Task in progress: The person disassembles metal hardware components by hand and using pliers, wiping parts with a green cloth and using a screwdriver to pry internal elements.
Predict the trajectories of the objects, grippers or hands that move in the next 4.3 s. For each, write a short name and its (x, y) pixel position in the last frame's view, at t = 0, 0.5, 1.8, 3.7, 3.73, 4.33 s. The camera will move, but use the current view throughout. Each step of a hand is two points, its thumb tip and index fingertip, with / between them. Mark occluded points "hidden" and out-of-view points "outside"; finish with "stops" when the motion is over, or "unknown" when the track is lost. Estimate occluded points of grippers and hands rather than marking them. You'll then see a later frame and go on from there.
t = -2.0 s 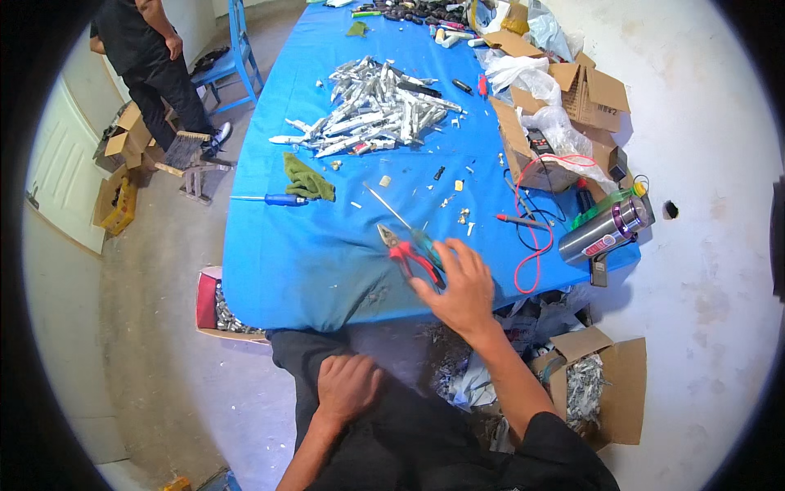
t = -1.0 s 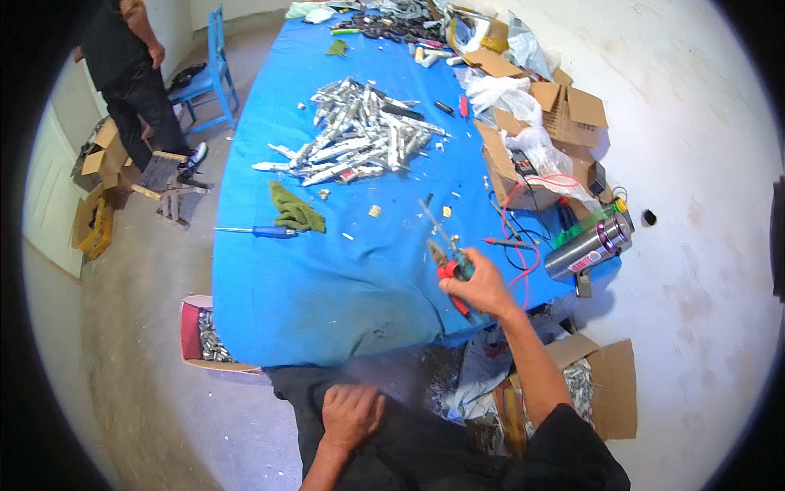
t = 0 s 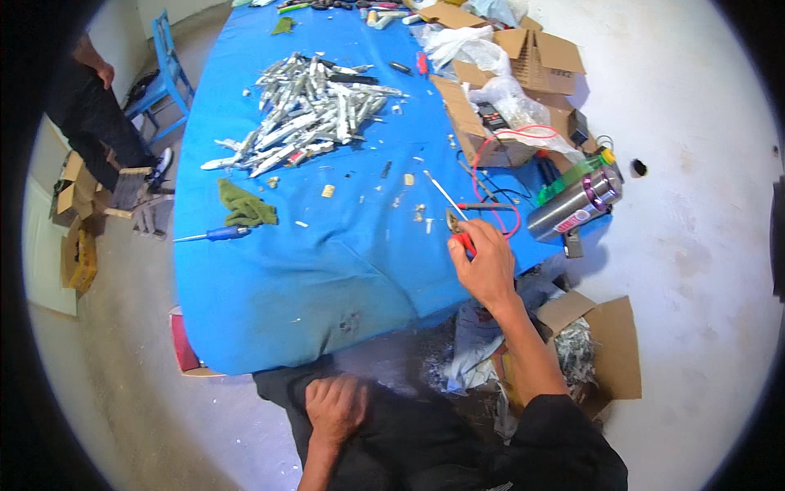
green-handled screwdriver: (457, 211) (472, 226) stops
green cloth: (245, 206) (245, 206) (264, 207) (437, 214) (434, 205) (390, 178)
left hand: (359, 389)/(353, 380) (335, 385)/(326, 373) (261, 222)/(259, 212) (427, 247)/(432, 242) (422, 233)/(426, 228) (384, 203)/(386, 194)
right hand: (453, 244)/(462, 226) (310, 271)/(308, 252) (268, 290)/(272, 288) (243, 306)/(248, 303) (241, 309)/(246, 306) (236, 321)/(231, 310)

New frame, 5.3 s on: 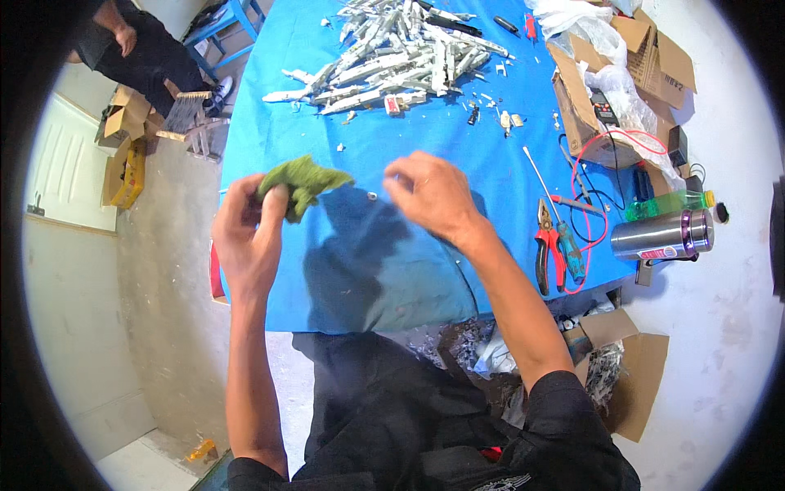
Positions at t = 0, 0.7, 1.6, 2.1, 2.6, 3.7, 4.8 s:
green cloth: (300, 182) (445, 350) (483, 400) (433, 334) (465, 361) (416, 354) (549, 371)
small white round cap: (372, 195) hidden (510, 347) (501, 341) (485, 342) (434, 346) hidden
left hand: (278, 189)/(276, 184) (443, 374)/(445, 365) (466, 395)/(472, 385) (429, 365)/(433, 353) (448, 383)/(446, 369) (437, 383)/(444, 366) (435, 379)/(433, 363)
right hand: (390, 177)/(394, 171) (450, 258)/(458, 258) (512, 338)/(507, 335) (503, 332)/(498, 331) (493, 336)/(488, 332) (436, 335)/(426, 329) (575, 352)/(576, 344)

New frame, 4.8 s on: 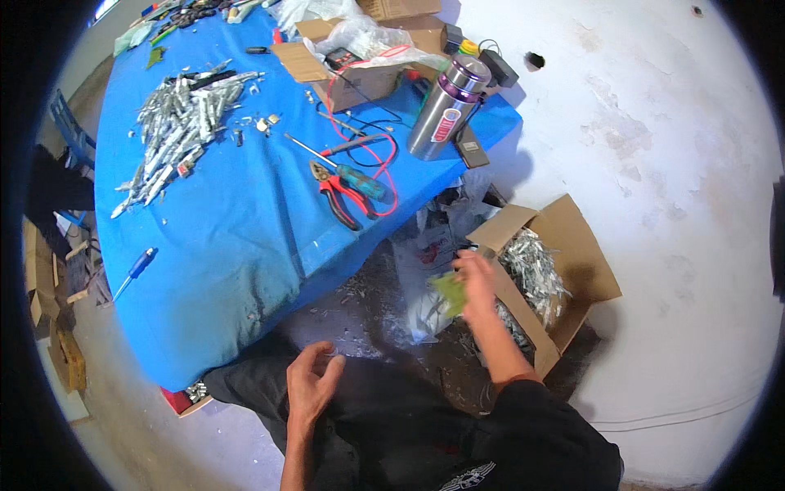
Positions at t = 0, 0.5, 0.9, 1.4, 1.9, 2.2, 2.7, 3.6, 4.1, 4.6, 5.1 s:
green cloth: (449, 292) (278, 366) (181, 348) (142, 306) stops
white component with red label: (184, 168) (184, 168) (184, 168) (184, 168) (181, 175) (187, 176) (208, 199) (211, 297) (225, 337) (226, 353) (231, 353)
left hand: (335, 360)/(327, 349) (299, 375)/(285, 356) (178, 352)/(175, 345) (169, 330)/(145, 314) (177, 335)/(159, 321) (176, 331)/(159, 321) (172, 327)/(156, 317) (195, 332)/(171, 317) (240, 352)/(231, 339) (237, 364)/(249, 351) (241, 365)/(256, 355)
right hand: (461, 260)/(458, 254) (277, 337)/(266, 329) (261, 313)/(254, 301) (215, 215)/(219, 205) (186, 184)/(197, 174) (193, 183)/(198, 175) (223, 206)/(227, 190) (239, 297)/(228, 269) (244, 333)/(232, 307) (248, 355)/(233, 325) (252, 349)/(234, 322)

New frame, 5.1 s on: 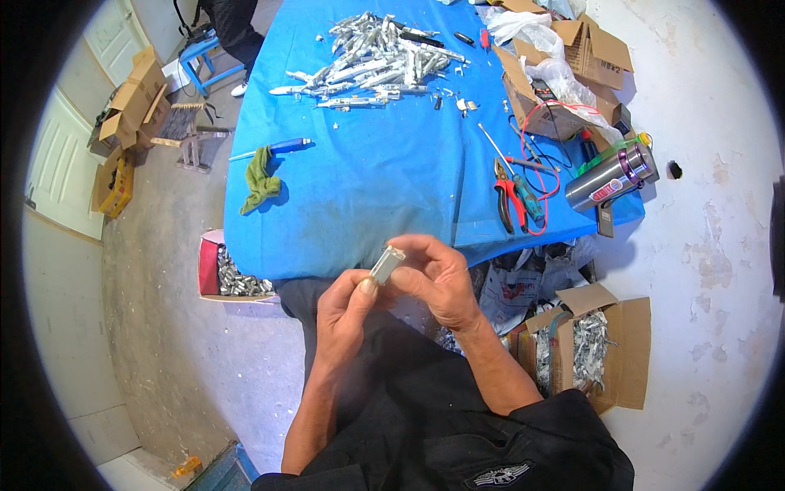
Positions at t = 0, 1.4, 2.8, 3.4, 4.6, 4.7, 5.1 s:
white component with red label: (386, 265) (395, 274) (391, 286) (380, 288) stops
left hand: (369, 283)/(383, 283) (386, 292)/(384, 274) (381, 286)/(384, 280) (364, 276)/(378, 291) (372, 300)/(370, 300) stops
right hand: (395, 274)/(389, 244) (397, 281)/(387, 248) (409, 285)/(394, 256) (400, 294)/(383, 277) (398, 293)/(390, 275) stops

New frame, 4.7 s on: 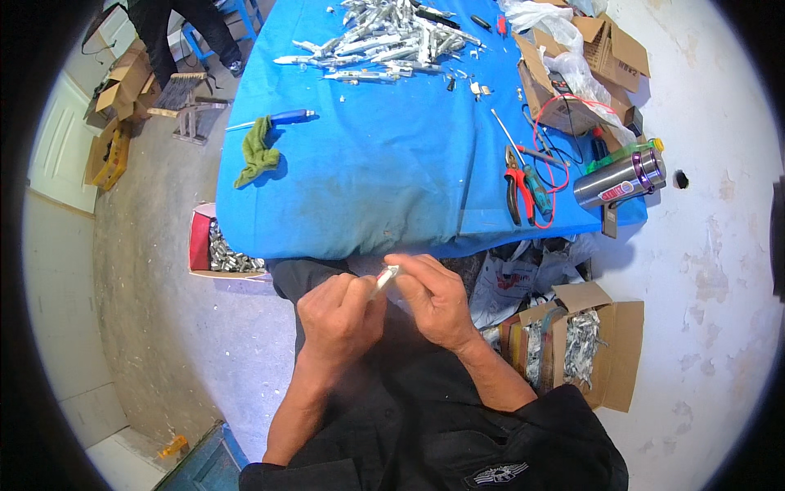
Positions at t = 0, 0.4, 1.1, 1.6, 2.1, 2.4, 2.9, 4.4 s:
white component with red label: (386, 277) (387, 278) (381, 287) (379, 288) (379, 293) (376, 295) (373, 306) (374, 318)
left hand: (375, 286)/(372, 286) (378, 286)/(371, 287) (369, 292)/(362, 291) (361, 296)/(356, 293) (357, 293)/(355, 292) (356, 298)/(354, 294) (351, 314)/(349, 309) (358, 319)/(351, 326)
right hand: (397, 279)/(392, 258) (398, 281)/(393, 259) (387, 300)/(386, 271) (386, 303)/(384, 287) (389, 305)/(381, 298) (389, 307)/(387, 285) (386, 322)/(384, 296) (388, 313)/(379, 309)

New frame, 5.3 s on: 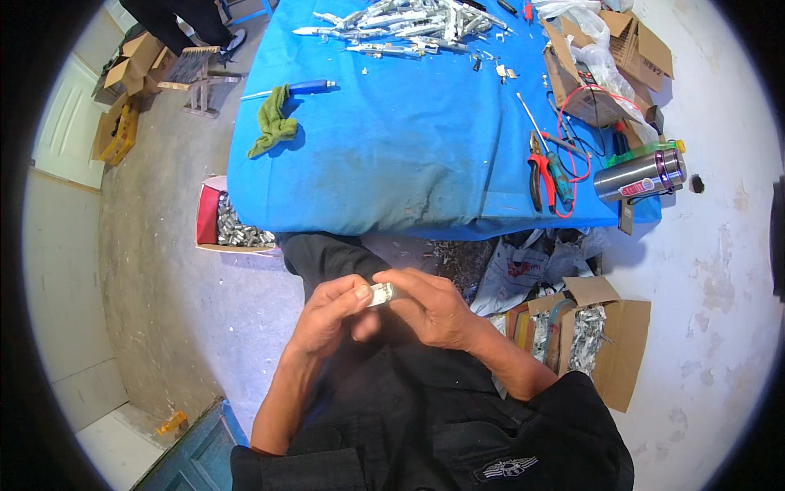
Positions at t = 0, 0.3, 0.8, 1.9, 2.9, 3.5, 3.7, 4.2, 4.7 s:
white component with red label: (381, 293) (384, 287) (387, 276) (384, 261) (381, 261) (429, 224) (417, 229) (420, 242) (424, 264)
left hand: (360, 285)/(369, 304) (366, 284)/(376, 300) (367, 272)/(358, 270) (387, 281)/(377, 275) (382, 275)/(379, 275) (351, 267)/(346, 268) (363, 265)/(356, 264) (398, 260)/(395, 247) (402, 267)/(397, 250)
right hand: (388, 302)/(378, 275) (387, 295)/(380, 270) (399, 288)/(397, 258) (397, 283)/(398, 252) (401, 280)/(399, 255) (438, 252)/(430, 238) (438, 254)/(427, 237) (439, 263)/(430, 244) (431, 275)/(431, 255)

